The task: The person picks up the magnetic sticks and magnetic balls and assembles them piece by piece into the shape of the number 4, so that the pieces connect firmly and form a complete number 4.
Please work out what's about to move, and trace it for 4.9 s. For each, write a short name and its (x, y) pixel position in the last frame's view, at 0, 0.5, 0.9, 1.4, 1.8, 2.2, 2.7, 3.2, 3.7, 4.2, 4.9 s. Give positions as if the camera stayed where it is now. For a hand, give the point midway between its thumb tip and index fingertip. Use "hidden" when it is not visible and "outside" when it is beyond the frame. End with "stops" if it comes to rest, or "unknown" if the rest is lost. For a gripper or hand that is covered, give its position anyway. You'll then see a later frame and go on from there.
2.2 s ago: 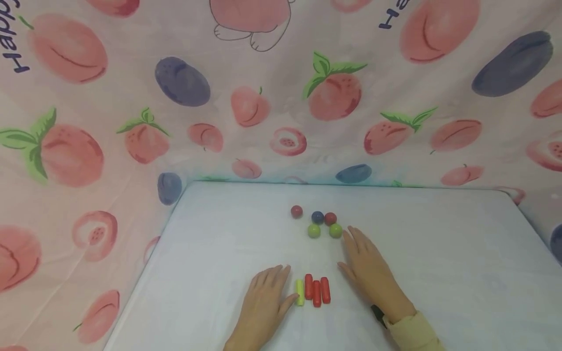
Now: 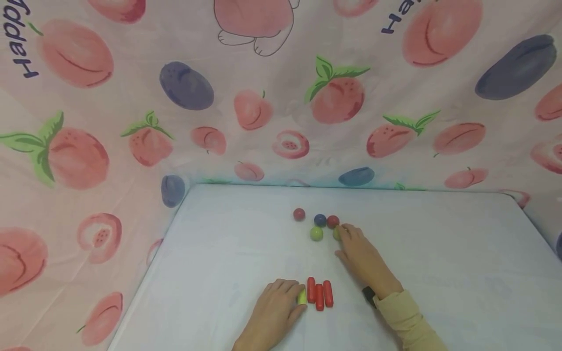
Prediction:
yellow-green magnetic stick: (302, 296) (303, 297) (299, 296) (295, 292) (293, 292) (293, 289) (294, 285) (298, 278) (302, 271) (306, 262) (314, 261)
green magnetic ball: (337, 234) (338, 236) (338, 238) (338, 239) (338, 239) (339, 242) (340, 243) (339, 245) (339, 246) (336, 250) (329, 253)
left hand: (307, 297) (307, 298) (303, 297) (298, 292) (299, 292) (297, 289) (298, 284) (301, 276) (307, 270) (310, 262) (317, 261)
right hand: (338, 240) (340, 239) (338, 239) (337, 241) (338, 241) (339, 242) (340, 244) (340, 245) (339, 247) (335, 250) (328, 257)

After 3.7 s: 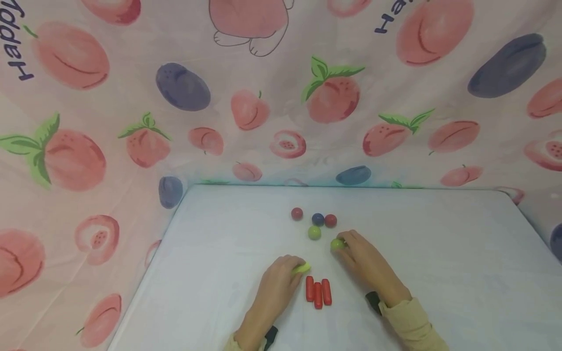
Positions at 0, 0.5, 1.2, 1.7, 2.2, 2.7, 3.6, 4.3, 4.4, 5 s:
yellow-green magnetic stick: (300, 270) (304, 261) (312, 259) (312, 259) (314, 260) (316, 259) stops
green magnetic ball: (336, 245) (333, 248) (327, 252) (327, 253) (330, 256) (332, 258) stops
left hand: (305, 269) (308, 261) (315, 260) (315, 259) (315, 259) (313, 258) (307, 239) (310, 232) (311, 232) (317, 228)
right hand: (337, 246) (333, 249) (326, 255) (326, 257) (328, 259) (332, 260) stops

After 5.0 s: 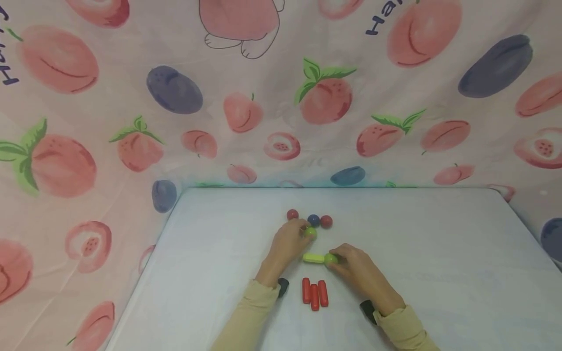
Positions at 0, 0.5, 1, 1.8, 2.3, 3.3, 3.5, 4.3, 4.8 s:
green magnetic ball: (311, 233) (311, 234) (308, 235) (299, 242) (295, 248) (295, 255) stops
left hand: (312, 230) (313, 232) (311, 232) (302, 241) (299, 246) (297, 254) stops

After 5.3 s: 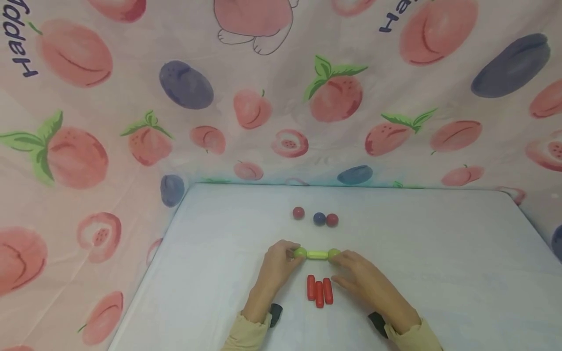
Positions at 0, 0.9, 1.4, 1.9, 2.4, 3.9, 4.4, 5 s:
red magnetic stick: (328, 291) (328, 292) (328, 291) (328, 291) (327, 288) (316, 258) (312, 250) (307, 244)
right hand: (332, 271) (327, 293) (327, 293) (326, 292) (327, 289) (315, 262) (311, 254) (307, 247)

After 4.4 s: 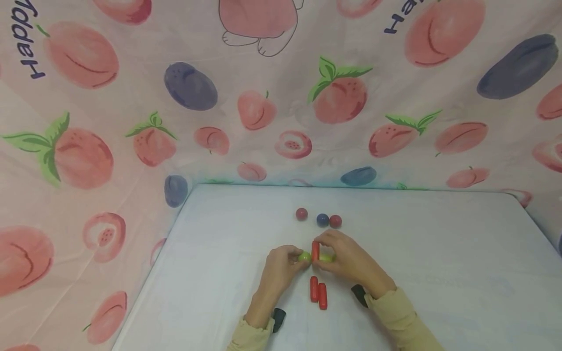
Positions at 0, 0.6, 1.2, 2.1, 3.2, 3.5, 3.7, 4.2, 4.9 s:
red magnetic stick: (315, 252) (310, 246) (308, 241) (306, 241) stops
right hand: (315, 255) (310, 249) (309, 244) (306, 242) (308, 242) (312, 246) (313, 250) (314, 264) (319, 282)

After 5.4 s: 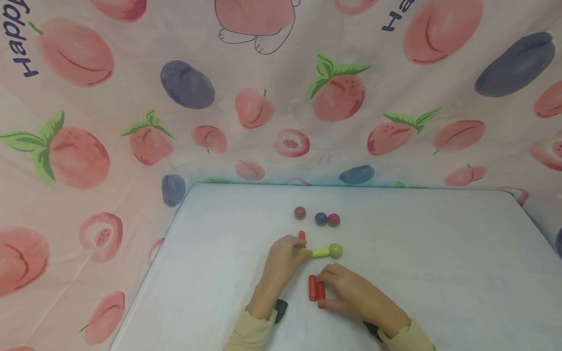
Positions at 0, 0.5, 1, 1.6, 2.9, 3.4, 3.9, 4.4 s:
red magnetic stick: (321, 294) (321, 294) (321, 294) (320, 292) (330, 256) (331, 246) (329, 241) (330, 240)
left hand: (309, 248) (314, 247) (312, 253) (310, 253) (309, 257) stops
right hand: (319, 293) (320, 297) (321, 296) (321, 293) (330, 258) (330, 248) (330, 242) (330, 241)

